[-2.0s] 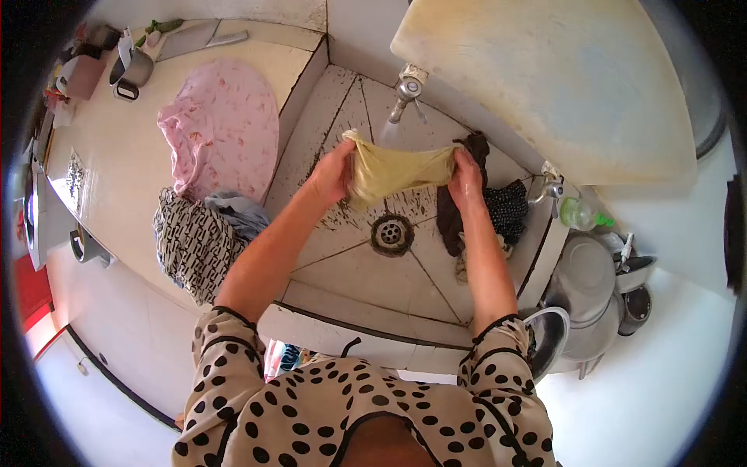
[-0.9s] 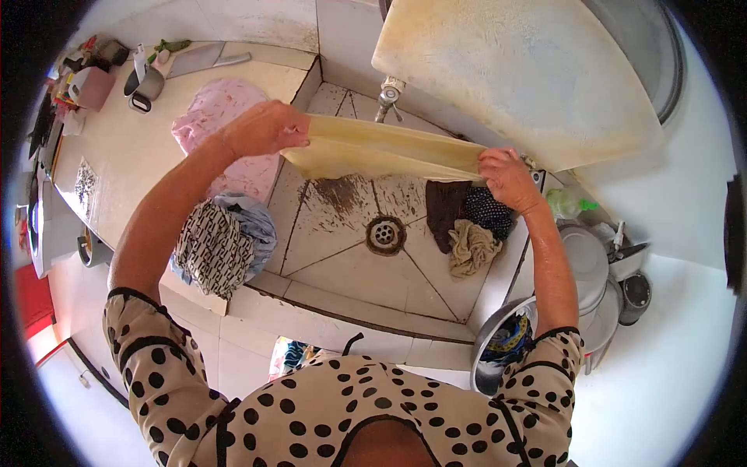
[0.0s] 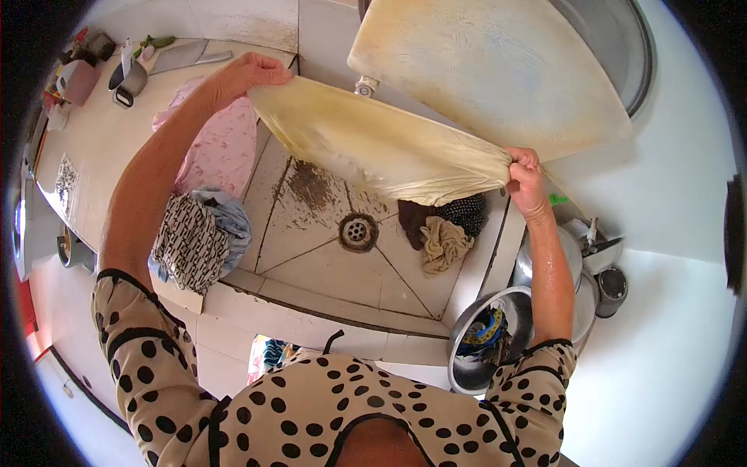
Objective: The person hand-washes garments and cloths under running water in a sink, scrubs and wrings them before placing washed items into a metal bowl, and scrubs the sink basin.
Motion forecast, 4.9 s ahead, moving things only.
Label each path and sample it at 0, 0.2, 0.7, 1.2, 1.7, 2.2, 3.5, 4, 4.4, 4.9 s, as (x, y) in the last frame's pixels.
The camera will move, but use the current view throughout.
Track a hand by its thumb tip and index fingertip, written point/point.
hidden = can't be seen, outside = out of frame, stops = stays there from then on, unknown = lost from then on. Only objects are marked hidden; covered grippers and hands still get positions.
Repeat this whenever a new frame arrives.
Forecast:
pale yellow garment: (383, 145) (376, 138) (338, 194) (337, 193) (336, 203) (364, 201) (401, 181) (325, 194) (359, 178) (367, 173)
left hand: (289, 76)/(282, 86) (294, 95)/(284, 94) (301, 245)/(303, 235) (312, 229)/(311, 221) (308, 241)/(307, 236) (337, 177)/(344, 186) (325, 155)/(319, 144) (312, 163)/(322, 163) (335, 177)/(327, 153) (335, 147)/(335, 141)
right hand: (509, 172)/(489, 161) (485, 180)/(476, 172) (382, 236)/(370, 226) (367, 218)/(367, 213) (373, 182)/(382, 168) (372, 167)/(362, 157) (402, 151)/(389, 134) (298, 185)/(301, 182) (357, 139)/(355, 146) (367, 149)/(344, 149)

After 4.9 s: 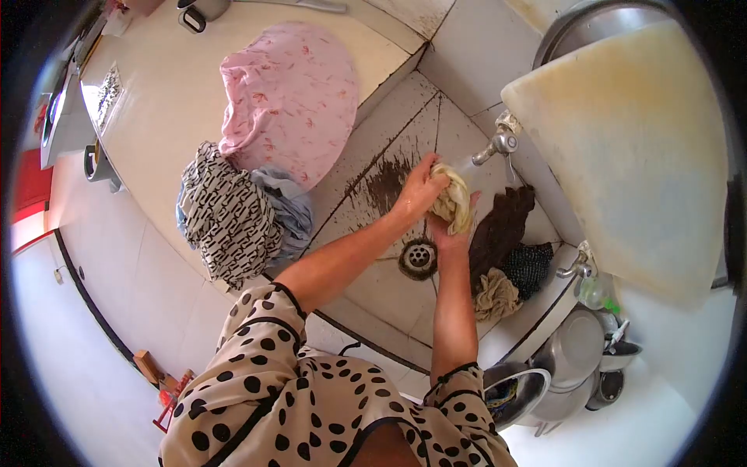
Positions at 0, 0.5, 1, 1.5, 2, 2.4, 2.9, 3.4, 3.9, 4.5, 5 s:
pale yellow garment: (452, 197) (440, 190) (421, 172) (488, 282) (517, 389) stops
navy polka-dot cloth: (529, 267) (529, 267) (529, 267) (529, 267) (529, 267) (526, 260) (523, 254) (535, 279) (488, 277) (437, 202) (525, 255)
left hand: (446, 180)/(446, 170) (465, 159)/(475, 153) (466, 161)/(460, 162) (529, 166)/(530, 142) (480, 195)/(485, 163) (353, 287)/(350, 275) (355, 296)/(352, 290) (360, 301)/(353, 301) (360, 305)/(355, 302) (361, 303)/(354, 302) (359, 296)/(356, 294)
right hand: (474, 191)/(448, 176) (456, 187)/(435, 183) (422, 181)/(429, 181) (505, 328)/(527, 315) (521, 405)/(549, 395) (534, 287)/(562, 271) (525, 268)/(545, 257) (538, 309)/(555, 305) (495, 320)/(519, 319) (451, 261)/(477, 249) (455, 239)/(459, 230)

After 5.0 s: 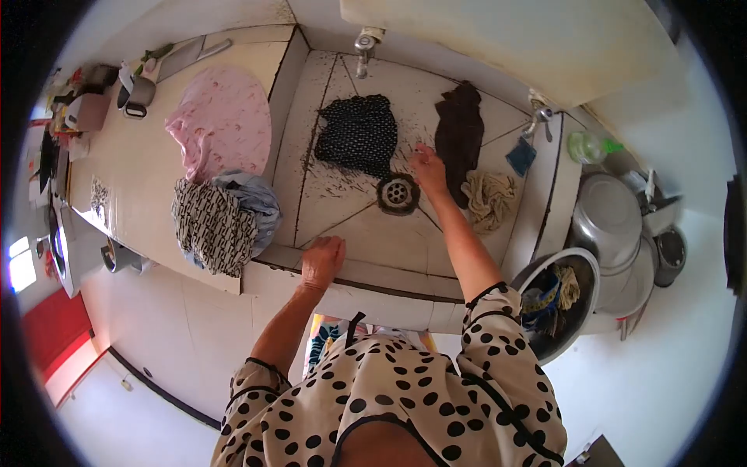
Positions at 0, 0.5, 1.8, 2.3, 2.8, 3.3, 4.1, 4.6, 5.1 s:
black-and-white patterned garment: (215, 226) (215, 226) (215, 226) (215, 226) (215, 226) (223, 200) (358, 142) stops
left hand: (341, 244)/(338, 244) (326, 150)/(313, 148) (341, 247)/(340, 239) (338, 248)/(332, 246) (338, 252)/(338, 243) (334, 263)/(335, 256) (323, 216)/(311, 200) (354, 128)/(351, 126) (354, 141)/(350, 135)
right hand: (412, 158)/(414, 150) (386, 112)/(398, 100) (487, 195)/(512, 190) (501, 191)/(521, 175) (241, 259)/(211, 215) (229, 197)/(231, 163) (403, 134)/(419, 124) (360, 136)/(365, 132) (364, 127)/(361, 127)

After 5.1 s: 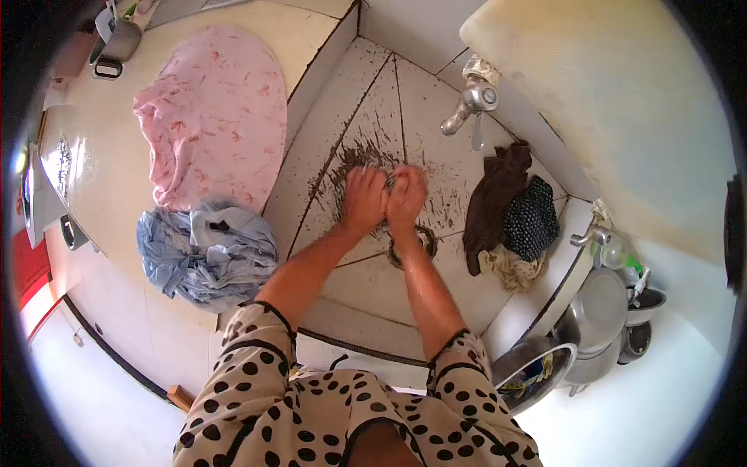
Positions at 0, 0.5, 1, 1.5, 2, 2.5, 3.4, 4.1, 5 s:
black-and-white patterned garment: (385, 183) (386, 173) (373, 181) (369, 183) (363, 196) (368, 186) (397, 178) (401, 179) (384, 173)
metal faucet handle: (482, 104) (482, 104) (482, 104) (482, 104) (482, 104) (482, 104) (482, 104) (492, 99) (506, 107)
left hand: (386, 183)/(382, 173) (386, 191)/(380, 170) (380, 197)/(355, 150) (385, 209)/(368, 165) (377, 204)/(360, 165) (379, 200)/(366, 164) stops
right hand: (404, 170)/(399, 166) (398, 162)/(402, 150) (379, 169)/(379, 157) (370, 173)/(378, 169) (366, 183)/(369, 176) (369, 171)/(375, 161) (459, 148)/(458, 144) (473, 143)/(472, 145) (391, 129)/(397, 128)

